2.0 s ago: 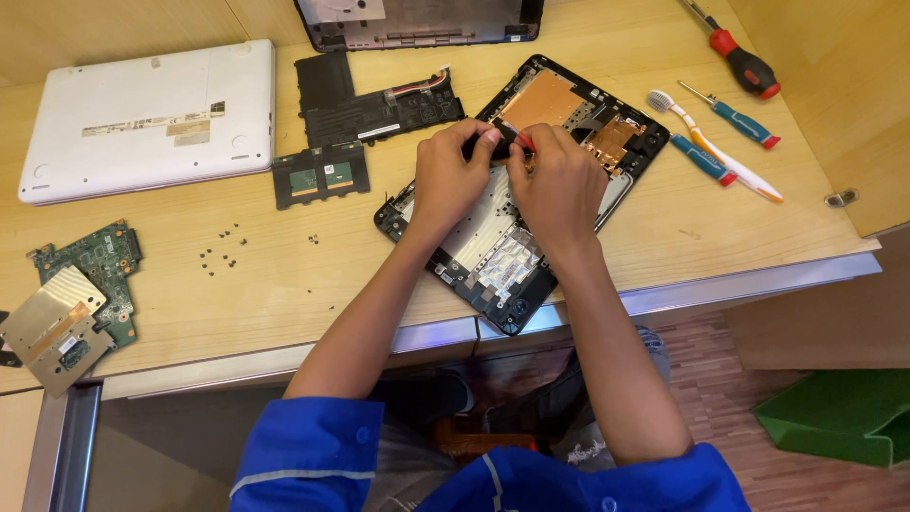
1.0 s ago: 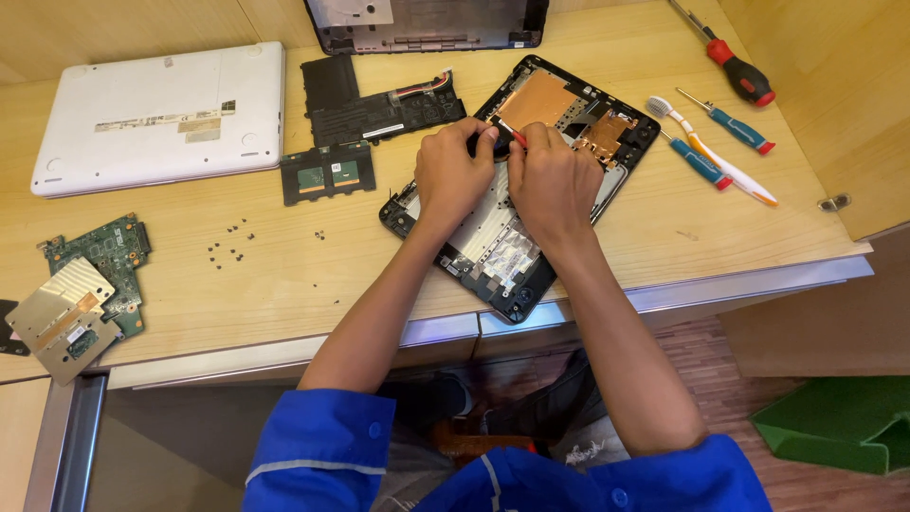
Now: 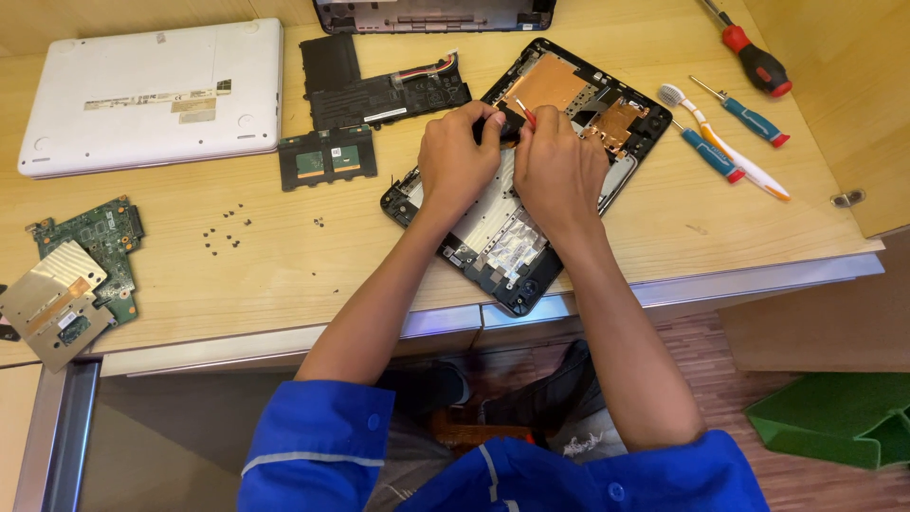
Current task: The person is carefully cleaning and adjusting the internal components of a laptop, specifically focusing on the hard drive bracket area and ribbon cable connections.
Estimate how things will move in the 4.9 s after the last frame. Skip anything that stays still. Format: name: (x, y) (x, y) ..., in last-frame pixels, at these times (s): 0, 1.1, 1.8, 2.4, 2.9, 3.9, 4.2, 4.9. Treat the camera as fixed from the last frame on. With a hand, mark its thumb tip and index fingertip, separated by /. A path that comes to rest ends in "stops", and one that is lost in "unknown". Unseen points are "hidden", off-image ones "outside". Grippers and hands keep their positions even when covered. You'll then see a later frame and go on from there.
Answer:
red-handled pry tool: (530, 118) (578, 123) (571, 126) (570, 126) (605, 116) (641, 124) (629, 120) (573, 135)
black insulating flap with round hole: (505, 128) (511, 128) (511, 127) (512, 128) (504, 122) (519, 139) (525, 139) (516, 147)
left hand: (495, 119)/(498, 122) (490, 114)/(494, 124) (491, 115)/(494, 125) (488, 115)/(490, 124) (473, 112)/(480, 120) (510, 163)/(522, 150) (512, 163)/(528, 149) (527, 142)/(531, 130)
right hand: (529, 129)/(531, 127) (572, 132)/(567, 135) (536, 143)/(554, 126) (564, 135)/(564, 140) (596, 119)/(592, 126) (617, 120)/(621, 113) (609, 119)/(602, 113) (550, 142)/(543, 139)

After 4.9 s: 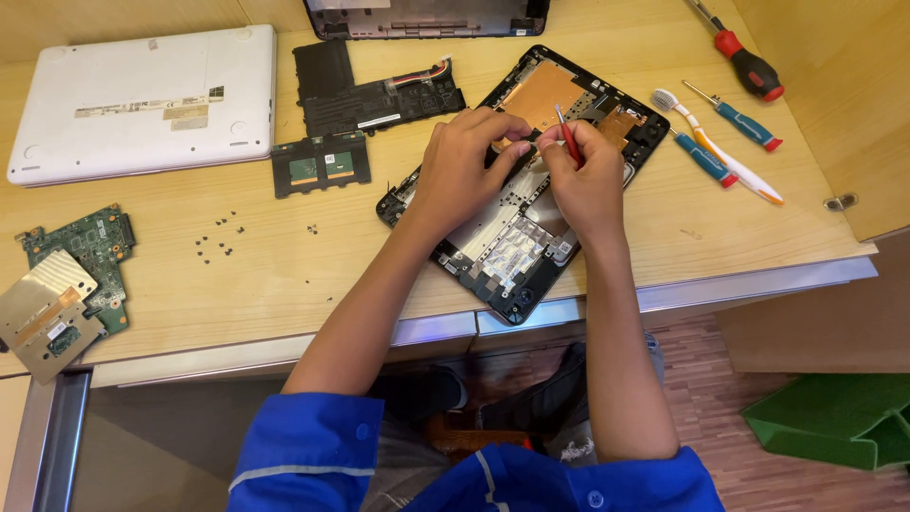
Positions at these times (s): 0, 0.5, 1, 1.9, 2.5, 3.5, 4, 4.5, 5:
red-handled pry tool: (569, 139) (576, 136) (587, 134) (581, 136) (580, 138) (592, 139) (545, 153) (545, 96) (491, 119)
black insulating flap with round hole: (512, 152) (490, 154) stops
left hand: (524, 146)/(527, 134) (504, 125)/(514, 120) (481, 121)/(503, 110) (498, 121)/(487, 131) (438, 106)/(451, 97) (404, 77)/(399, 89) (400, 104)/(416, 94) (416, 91)/(414, 101) (405, 79)/(404, 122)
right hand: (547, 146)/(539, 143) (550, 145)/(544, 128) (565, 141)/(558, 127) (563, 136)/(555, 134) (564, 139)/(555, 134) (580, 135)/(568, 132) (526, 161)/(522, 152) (531, 96)/(542, 111) (485, 129)/(485, 124)

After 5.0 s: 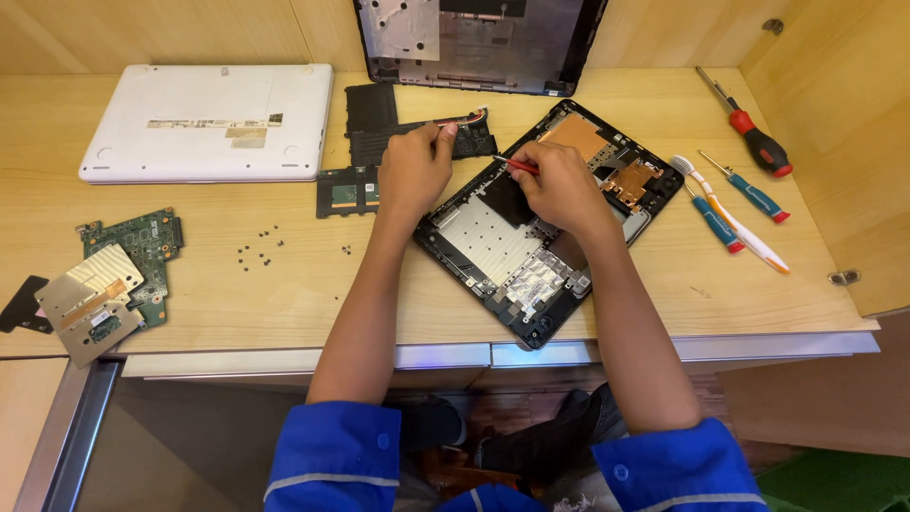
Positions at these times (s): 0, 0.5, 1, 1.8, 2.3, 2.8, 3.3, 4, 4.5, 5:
red-handled pry tool: (522, 166) (526, 170) (540, 164) (528, 163) (561, 138) (587, 136) (607, 130) (597, 134) stops
left hand: (449, 123)/(441, 161) (474, 144)/(457, 163) (477, 145)/(462, 152) (487, 139)/(495, 128) (428, 116)/(449, 135) (432, 129)/(447, 116) (440, 119)/(415, 150) (397, 110)/(407, 116) (427, 181)/(409, 191) (343, 133)/(354, 122)
right hand: (515, 174)/(515, 170) (523, 178)/(513, 169) (524, 168)/(514, 155) (513, 179)/(495, 137) (536, 156)/(520, 131) (570, 132)/(553, 125) (592, 125)/(574, 118) (583, 128)/(564, 122) stops

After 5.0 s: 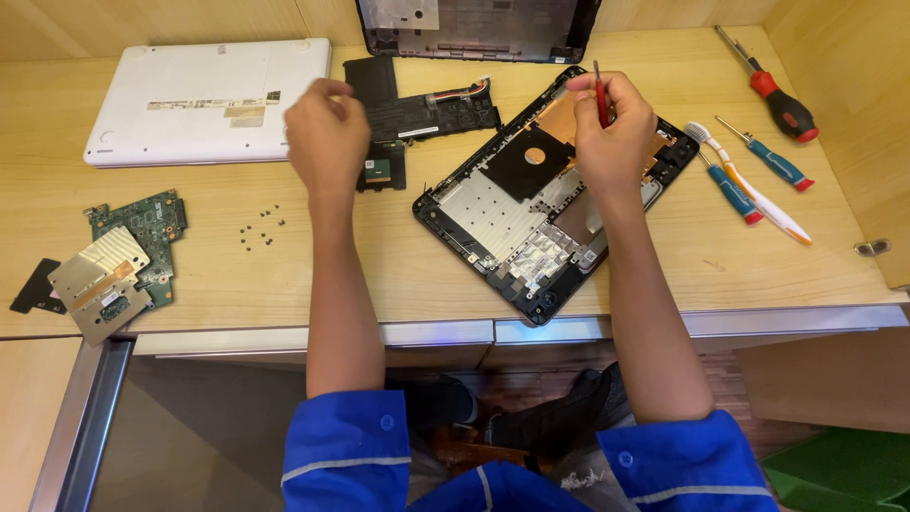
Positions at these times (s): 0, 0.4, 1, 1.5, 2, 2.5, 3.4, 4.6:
red-handled pry tool: (601, 98) (598, 102) (598, 102) (597, 101) (600, 102) (602, 101) (600, 98) (634, 77)
left hand: (339, 108)/(351, 97) (424, 142)/(417, 140) (397, 125)/(399, 133) (407, 126)/(404, 132) (361, 82)/(360, 100) (343, 90)/(349, 79) (291, 77)/(309, 80) (514, 179)/(524, 124)
right hand: (587, 94)/(569, 92) (584, 96)/(566, 95) (583, 97)/(566, 97) (584, 97)/(565, 97) (585, 97)/(567, 96) (587, 95)/(571, 95) (587, 99)/(570, 91) (622, 90)/(618, 60)

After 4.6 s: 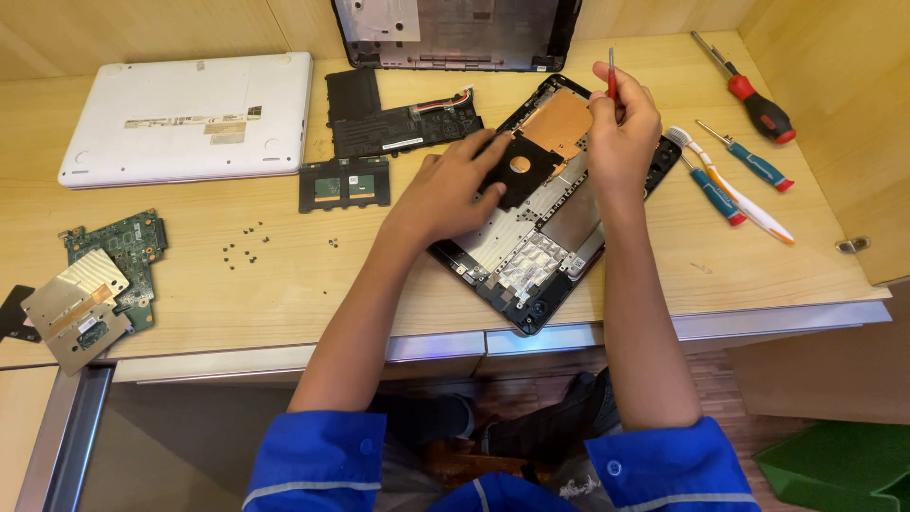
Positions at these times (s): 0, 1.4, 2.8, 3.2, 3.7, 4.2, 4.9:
red-handled pry tool: (613, 84) (502, 139) (507, 133) (503, 148) (538, 106) (481, 167) (582, 96)
black insulating flap with round hole: (519, 169) (488, 185) stops
left hand: (499, 187)/(506, 132) (405, 147)/(396, 165) (464, 139)/(457, 152) (457, 141)/(453, 143) (421, 156)/(410, 170) (414, 199)/(405, 197) (400, 187)/(417, 183)
right hand: (602, 97)/(597, 67) (518, 138)/(495, 136) (502, 134)/(518, 125) (488, 148)/(502, 164) (545, 112)/(532, 112) (495, 161)/(490, 169) (575, 114)/(570, 111)

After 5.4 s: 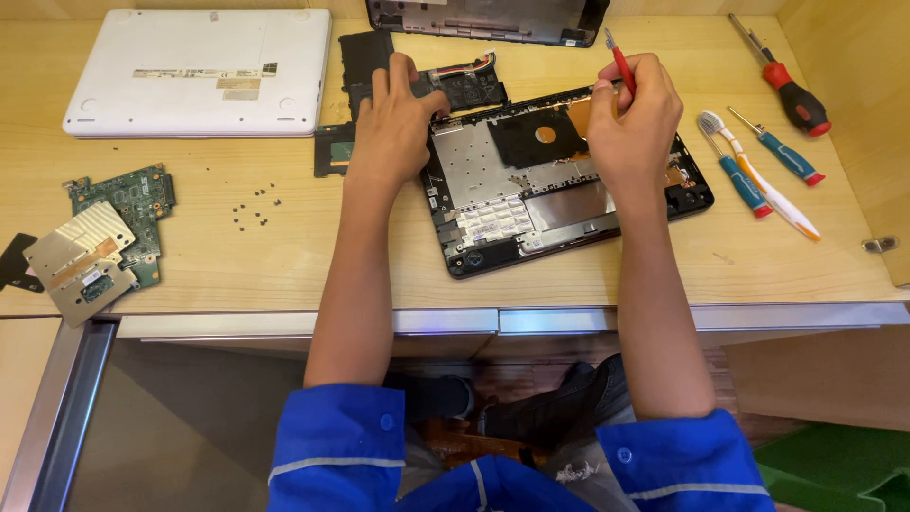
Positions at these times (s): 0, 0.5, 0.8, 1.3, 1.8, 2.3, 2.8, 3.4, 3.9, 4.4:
red-handled pry tool: (623, 67) (667, 74) (671, 89) (664, 89) (664, 95) (652, 96) (658, 96) (663, 103) (699, 77) (651, 89)
black insulating flap with round hole: (537, 139) (537, 139) (555, 130) (575, 88) (558, 77) (559, 78) (561, 74) (556, 76) (552, 79) (548, 79)
left hand: (399, 133)/(439, 117) (418, 106)/(427, 102) (517, 172)/(516, 119) (517, 90)/(497, 114) (511, 69)/(481, 102) (505, 71)/(496, 97) (508, 70)/(497, 98) stops
right hand: (609, 86)/(603, 83) (673, 80)/(663, 71) (682, 100)/(683, 96) (671, 96)/(667, 86) (662, 97)/(659, 86) (666, 106)/(650, 98) (681, 95)/(664, 81) (682, 100)/(660, 85) (714, 90)/(691, 73) (640, 102)/(640, 89)

